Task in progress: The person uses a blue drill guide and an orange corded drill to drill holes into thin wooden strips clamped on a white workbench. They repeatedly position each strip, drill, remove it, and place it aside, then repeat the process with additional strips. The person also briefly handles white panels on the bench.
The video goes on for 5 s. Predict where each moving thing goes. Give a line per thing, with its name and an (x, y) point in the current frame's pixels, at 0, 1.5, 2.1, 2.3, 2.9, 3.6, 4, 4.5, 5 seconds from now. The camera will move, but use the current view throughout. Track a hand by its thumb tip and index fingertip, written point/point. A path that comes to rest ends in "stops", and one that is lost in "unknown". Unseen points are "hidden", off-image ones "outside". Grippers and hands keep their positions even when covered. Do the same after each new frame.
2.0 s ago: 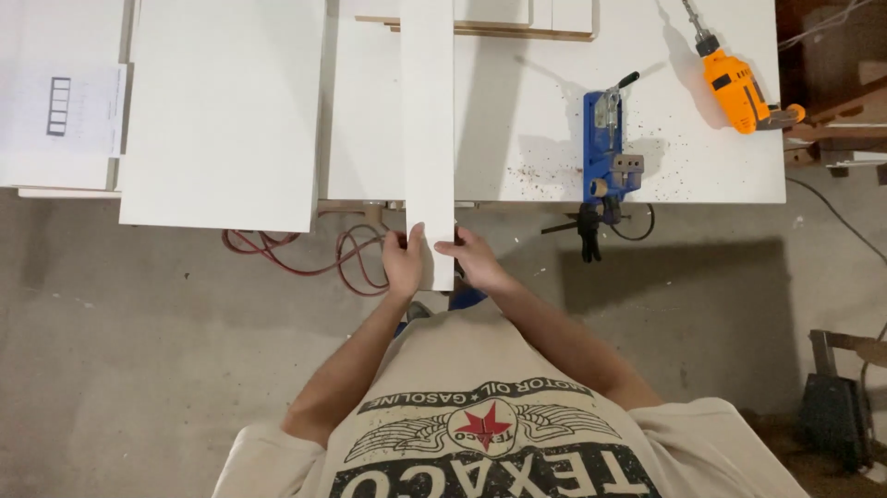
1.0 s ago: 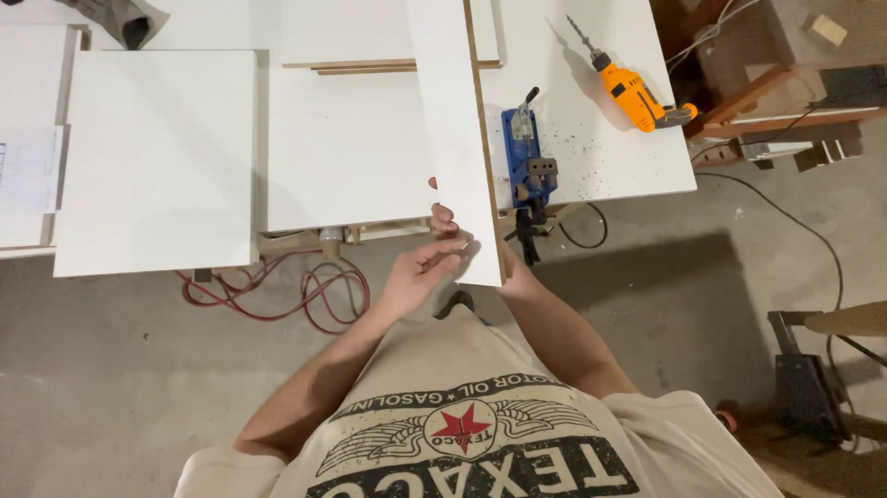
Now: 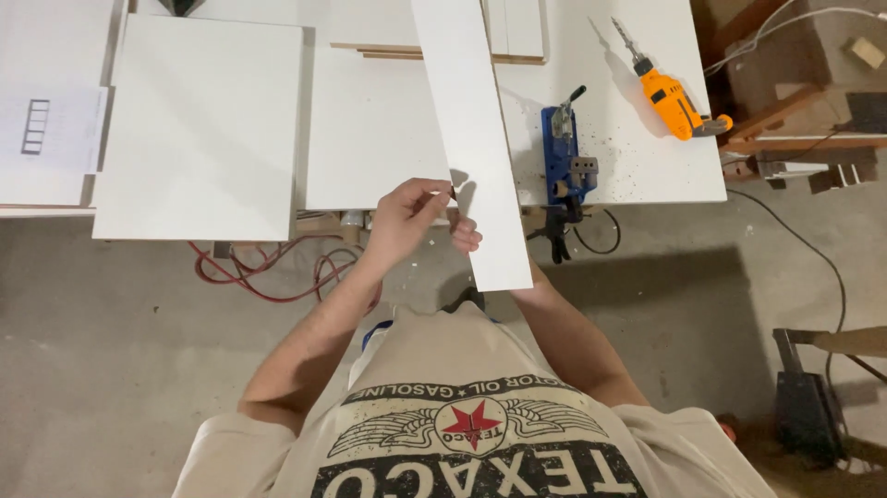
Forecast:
narrow white laminated wooden strip: (470, 125) outside outside outside outside outside outside outside outside
left hand: (443, 198)/(448, 188) (442, 80)/(431, 57) (482, 52)/(478, 10) (482, 53)/(480, 12) (480, 53)/(485, 16) (481, 51)/(486, 19) (480, 53)/(484, 16) (482, 53)/(479, 8) outside
right hand: (452, 179)/(448, 211) (509, 65)/(515, 60) outside outside outside (501, 1)/outside (503, 6)/outside outside (515, 35)/(524, 4)

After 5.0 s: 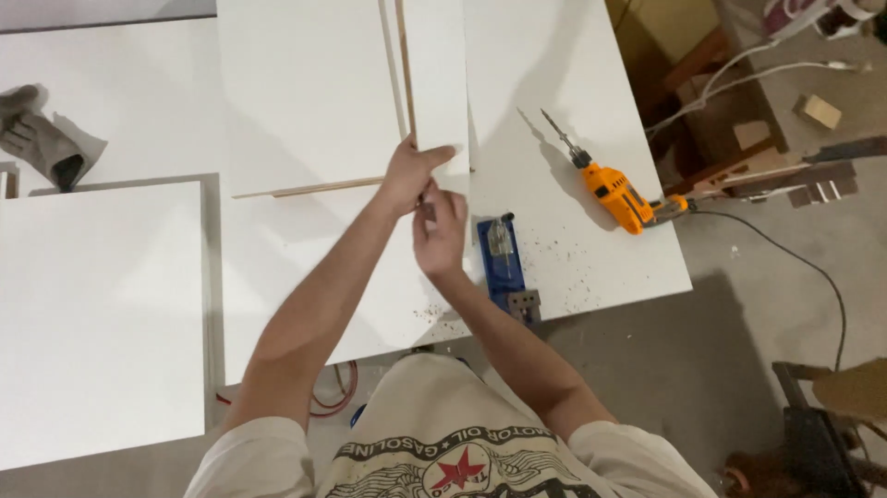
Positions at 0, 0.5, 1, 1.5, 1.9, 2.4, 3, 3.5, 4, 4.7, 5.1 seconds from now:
narrow white laminated wooden strip: (437, 76) (439, 251) (452, 256) (460, 252) (472, 242) (472, 242) (447, 230) (467, 247) (462, 265) (463, 271) (462, 258)
left hand: (450, 151)/(437, 140) (412, 286)/(403, 277) (429, 283)/(434, 261) (430, 276)/(443, 246) (425, 269)/(440, 238) (422, 270)/(438, 239) (417, 263)/(417, 238) (440, 263)/(444, 242) (443, 273)/(449, 255) (451, 281)/(449, 273) (448, 274)/(446, 257)
right hand: (424, 209)/(426, 184) (542, 325)/(535, 323) (544, 289)/(538, 300) (502, 230)/(494, 212) (532, 253)/(532, 262) (544, 285)/(562, 283) (455, 293)/(449, 280) (505, 291)/(539, 300) (564, 274)/(550, 247) (516, 287)/(536, 300) (498, 290)/(492, 285)

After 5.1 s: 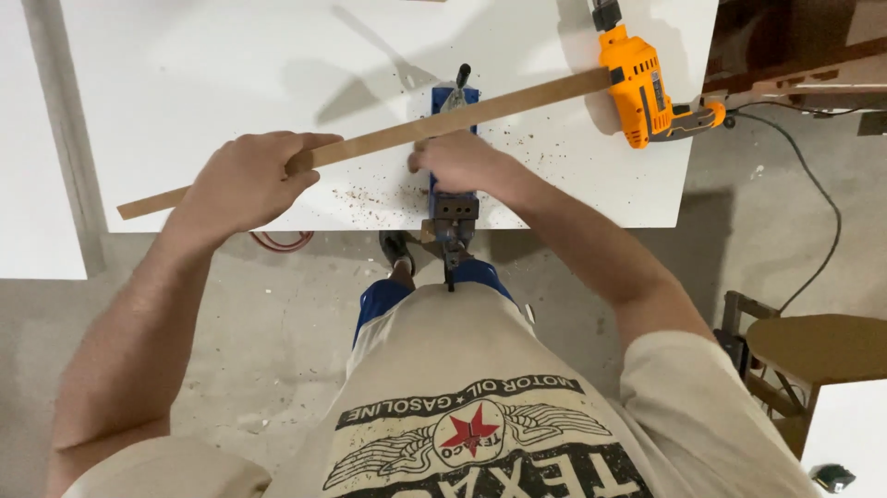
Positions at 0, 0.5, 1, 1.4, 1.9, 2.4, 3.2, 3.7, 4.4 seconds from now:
narrow white laminated wooden strip: (367, 144) (346, 150) (371, 173) (359, 169) (333, 182) (327, 179) (330, 187) stops
orange corded drill: (635, 87) (635, 87) (635, 87) (635, 87) (635, 87) (635, 87) (635, 87) (635, 87) (658, 192)
left hand: (315, 177)/(327, 147) (291, 185)/(310, 153) (354, 188)/(368, 167) (347, 186)/(360, 165) (373, 195)/(360, 182) (460, 192)/(450, 185) (446, 189)/(439, 188) (458, 189)/(454, 185) (505, 197)/(500, 181)
right hand: (432, 183)/(426, 175) (432, 154)/(438, 169) (581, 174)/(547, 162) (529, 169)/(520, 171) (487, 177)/(489, 175) (486, 176)/(486, 175) (438, 106)/(444, 100) (537, 80)/(580, 43) (631, 175)/(681, 155)

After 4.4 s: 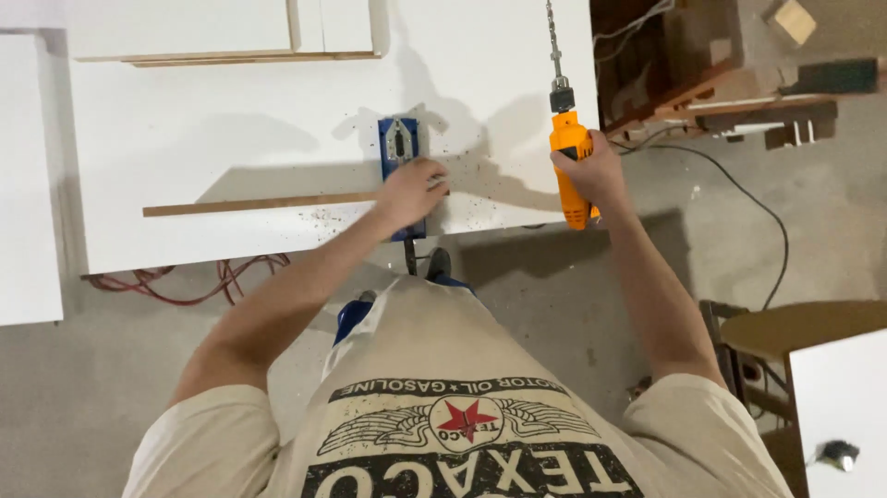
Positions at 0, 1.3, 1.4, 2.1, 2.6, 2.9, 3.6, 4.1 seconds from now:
orange corded drill: (574, 166) (493, 332) (490, 319) (456, 286) (426, 284) (454, 269) (423, 289) (424, 286)
left hand: (449, 187)/(445, 177) (374, 188)/(363, 203) (404, 185)/(379, 190) (421, 189)/(412, 189) (422, 188)/(407, 189) (424, 189)/(418, 184) (424, 191)/(414, 192) (423, 191)/(415, 191)
right hand: (548, 154)/(587, 137) (547, 417)/(558, 389) (540, 395)/(562, 390) (507, 347)/(528, 339) (469, 344)/(497, 354) (527, 358)/(503, 329) (466, 349)/(489, 363) (466, 369)/(472, 341)

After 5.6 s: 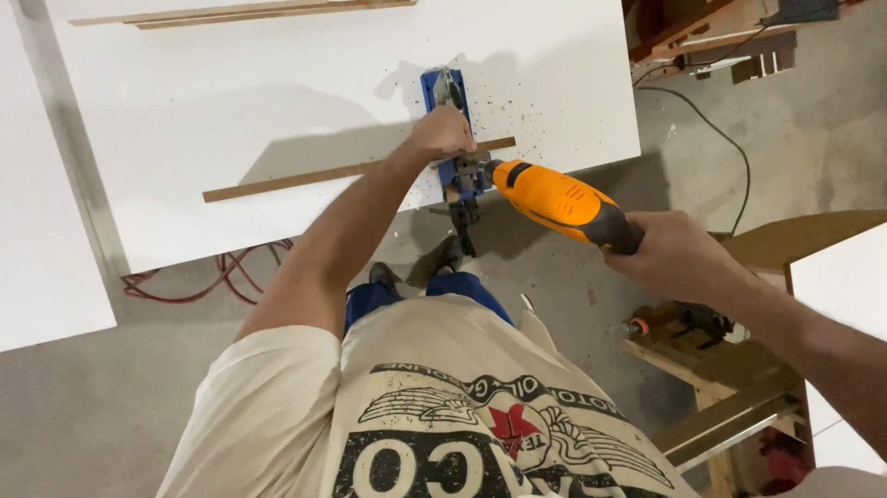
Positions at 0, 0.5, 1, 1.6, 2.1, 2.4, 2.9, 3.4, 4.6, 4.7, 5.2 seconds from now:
narrow white laminated wooden strip: (359, 169) (359, 169) (359, 169) (359, 169) (359, 169) (359, 169) (366, 164) (364, 164) (444, 150) (445, 151) (458, 147)
orange corded drill: (557, 201) (549, 198) (643, 218) (664, 126) outside outside (554, 9) stops
left hand: (477, 149)/(471, 148) (478, 151)/(471, 152) (471, 150)/(463, 153) (698, 105)/(660, 99) (555, 55)/(534, 48) (350, 162)/(324, 138) (409, 161)/(452, 144) (410, 159)/(451, 150) (452, 159)/(458, 147) (445, 158)/(447, 148) (463, 152)/(459, 149)
right hand: (606, 251)/(618, 258) (593, 249)/(603, 245) (714, 289)/(717, 248) (673, 205)/(702, 131) (563, 16)/outside (539, 2)/outside (493, 37)/outside (449, 95)/(455, 89) (556, 139)/(541, 134) (556, 139)/(541, 131) (563, 134)/(552, 107)

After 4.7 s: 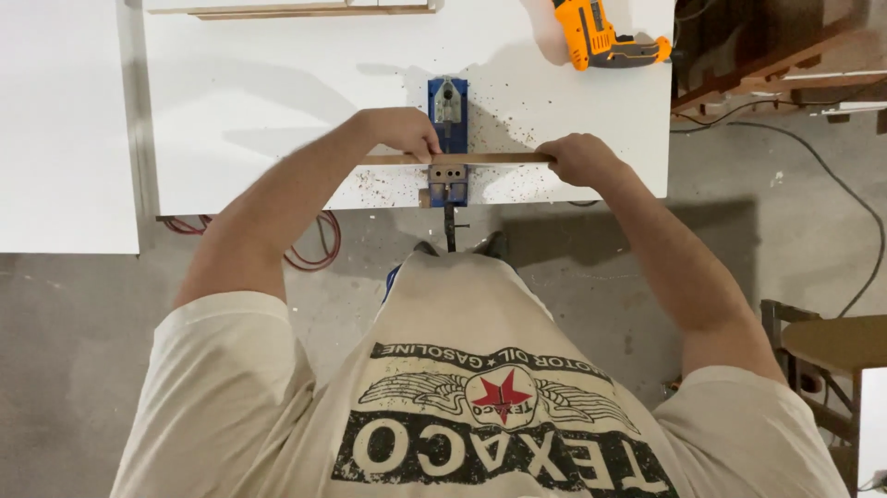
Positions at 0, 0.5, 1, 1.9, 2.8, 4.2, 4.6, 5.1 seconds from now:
narrow white laminated wooden strip: (431, 159) (441, 156) (440, 158) (439, 155) (449, 157) stops
orange corded drill: (583, 21) (583, 21) (583, 21) (583, 21) (583, 21) (583, 21) (581, 6) (710, 139)
left hand: (429, 166)/(438, 156) (445, 163)/(445, 160) (441, 164)/(440, 162) (440, 160)/(434, 147) (407, 212)/(400, 230) (453, 153)/(452, 157) (502, 203)/(506, 195) (625, 221)/(631, 197)
right hand: (552, 166)/(540, 155) (545, 161)/(545, 131) (468, 163)/(469, 162) (434, 114)/(436, 118) (470, 88)/(476, 45) (495, 50)/(523, 9) (565, 39)/(603, 1) (693, 176)/(707, 160)

